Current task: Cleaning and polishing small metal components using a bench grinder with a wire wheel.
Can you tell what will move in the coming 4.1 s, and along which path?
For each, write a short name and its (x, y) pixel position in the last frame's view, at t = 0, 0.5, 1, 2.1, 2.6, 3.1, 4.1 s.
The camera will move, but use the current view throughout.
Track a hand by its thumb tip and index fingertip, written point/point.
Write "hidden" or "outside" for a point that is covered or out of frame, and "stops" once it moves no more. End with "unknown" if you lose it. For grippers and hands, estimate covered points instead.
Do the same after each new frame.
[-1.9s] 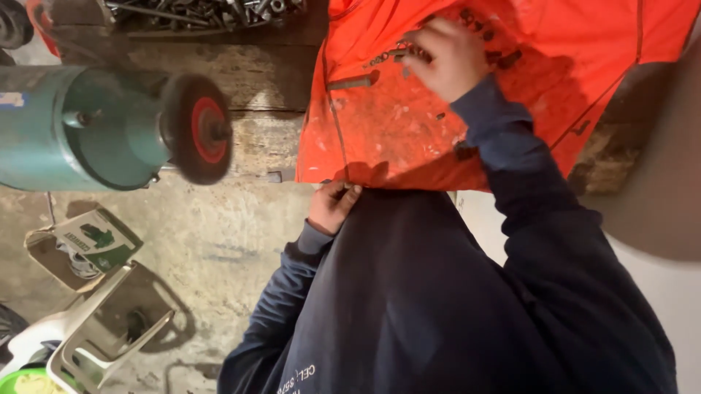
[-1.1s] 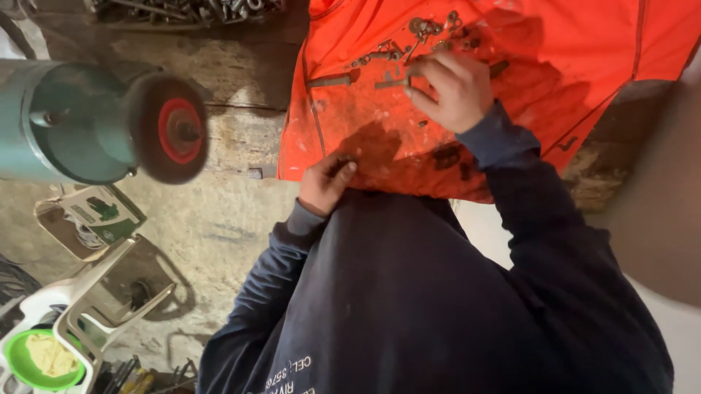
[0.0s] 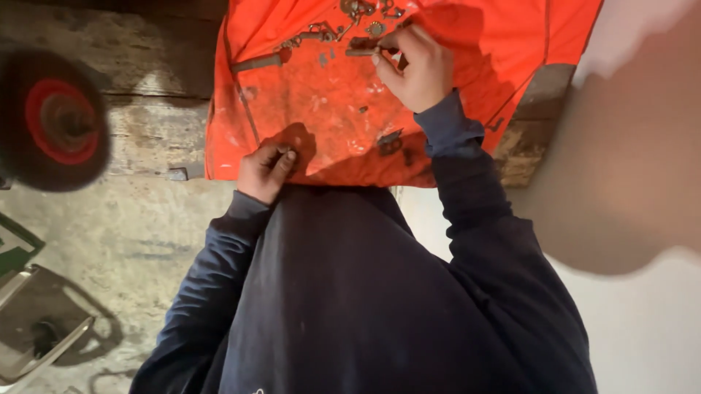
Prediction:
short dark hex bolt: (363, 51) (341, 70) stops
left hand: (292, 154)/(292, 154) (294, 159)/(294, 151) (295, 162)/(295, 155) (239, 162)/(229, 158) (235, 156)/(226, 151) (234, 157)/(225, 153) (232, 148)/(224, 146)
right hand: (377, 54)/(386, 47) (385, 8)/(388, 4) (359, 33)/(356, 32) (262, 143)/(256, 139) (273, 137)/(270, 133) (267, 137)/(265, 135) (267, 131)/(263, 127)

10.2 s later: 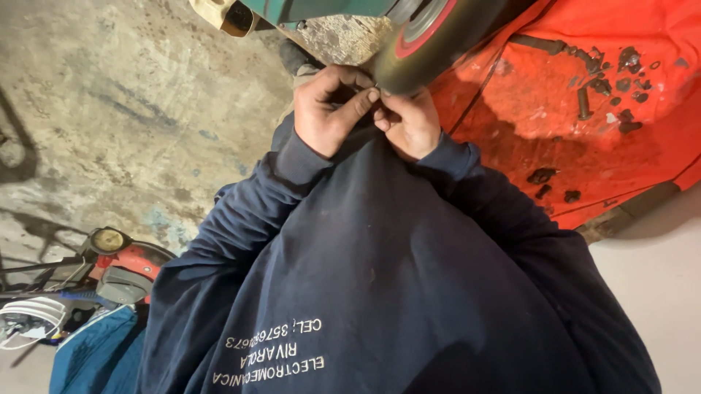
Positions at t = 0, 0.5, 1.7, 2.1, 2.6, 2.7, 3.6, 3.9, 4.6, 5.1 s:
small metal nut: (379, 91) (378, 95) (379, 95) (377, 95) (368, 93) (374, 103) (370, 110) (373, 107) (376, 104) (379, 97)
left hand: (373, 93)/(366, 85) (365, 100)/(364, 91) (370, 96)/(364, 89) (368, 98)/(362, 87) (362, 103)/(357, 91) (363, 112)/(359, 95) (361, 113)/(372, 95) (361, 111)/(370, 96) (365, 107)/(372, 90) (371, 97)/(366, 82)
right hand: (389, 91)/(386, 88) (388, 97)/(383, 96) (392, 92)/(389, 88) (390, 96)/(384, 85) (384, 97)/(376, 90) (384, 105)/(374, 99) (378, 105)/(371, 109) (388, 107)/(379, 117) (391, 103)/(382, 104) (390, 91)/(376, 91)

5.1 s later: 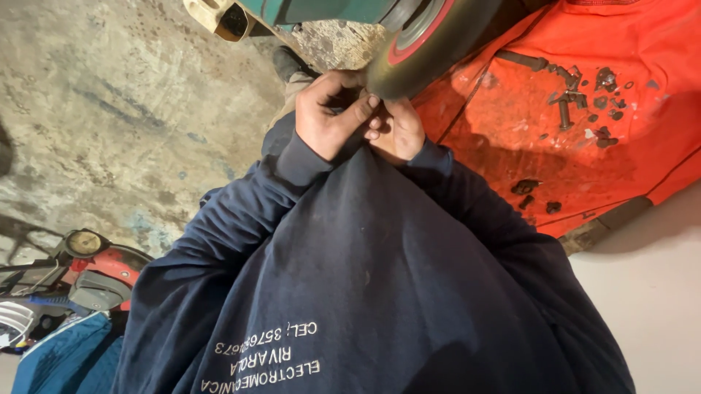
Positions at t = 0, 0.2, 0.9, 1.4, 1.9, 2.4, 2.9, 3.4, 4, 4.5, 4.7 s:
small metal nut: (379, 100) (379, 101) (368, 97) (374, 98) (370, 95) (398, 126) hidden hidden hidden hidden hidden
left hand: (373, 99)/(369, 84) (371, 99)/(366, 89) (363, 101)/(363, 89) (366, 97)/(362, 90) (364, 95)/(361, 86) (385, 134)/(390, 118) (374, 146)/(378, 134) (369, 145)/(373, 134) (365, 127)/(361, 140) (377, 127)/(381, 110) (359, 117)/(363, 95)
right hand: (389, 95)/(375, 95) (390, 96)/(375, 95) (383, 99)/(370, 96) (382, 99)/(372, 96) (382, 95)/(375, 92) (404, 127)/(410, 114) unknown

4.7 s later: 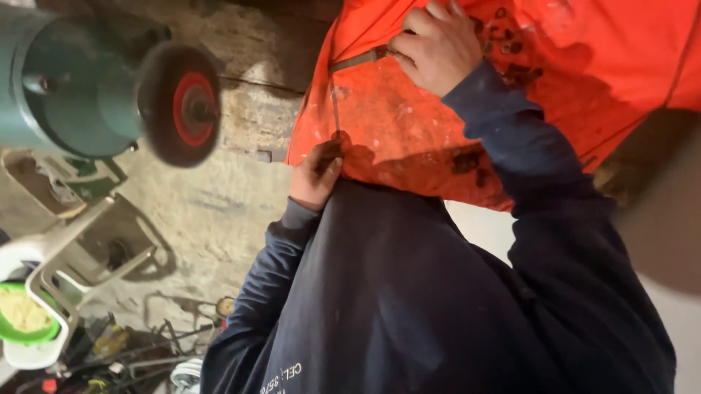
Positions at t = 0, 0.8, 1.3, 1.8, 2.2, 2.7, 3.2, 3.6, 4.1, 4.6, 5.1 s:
small metal screw: (391, 51) (332, 161) (324, 160) (326, 146) (330, 143) (331, 146) (325, 150) (323, 149) (334, 143) (323, 151) (329, 144)
left hand: (339, 160)/(335, 142) (330, 169)/(328, 158) (322, 169)/(319, 160) (321, 153)/(320, 150) (321, 148)/(320, 144) (325, 152)/(325, 152) (319, 160)/(318, 157) (318, 157)/(316, 155) (321, 145)/(323, 144) (316, 161)/(314, 158) (317, 152)/(315, 150)
right hand: (398, 50)/(404, 47) (338, 160)/(341, 155) (330, 154)/(328, 155) (331, 139)/(329, 141) (335, 135)/(334, 136) (339, 140)/(340, 140) (333, 149)/(333, 148) (334, 142)/(334, 146) (343, 134)/(342, 133) (333, 148)/(331, 148) (341, 135)/(339, 135)

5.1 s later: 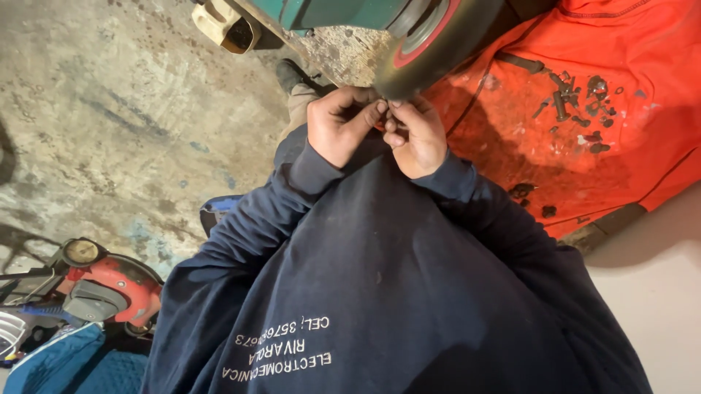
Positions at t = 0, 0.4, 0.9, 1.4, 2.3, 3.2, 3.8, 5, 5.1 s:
small metal screw: (388, 103) (385, 101) (378, 115) (381, 110) (387, 109) (382, 102) (380, 108) stops
left hand: (381, 104)/(377, 100) (379, 96)/(380, 94) (371, 125)/(373, 112) (381, 119)/(379, 105) (381, 105)/(380, 105) (374, 100)/(370, 97) (372, 115)/(366, 107) (368, 110)/(366, 101) (368, 111)/(366, 102)
right hand: (398, 101)/(396, 99) (398, 96)/(397, 97) (384, 119)/(389, 108) (392, 110)/(390, 112) (400, 106)/(402, 102) (394, 101)/(387, 97) (391, 110)/(381, 110) (385, 105)/(383, 106) (385, 105)/(385, 105)

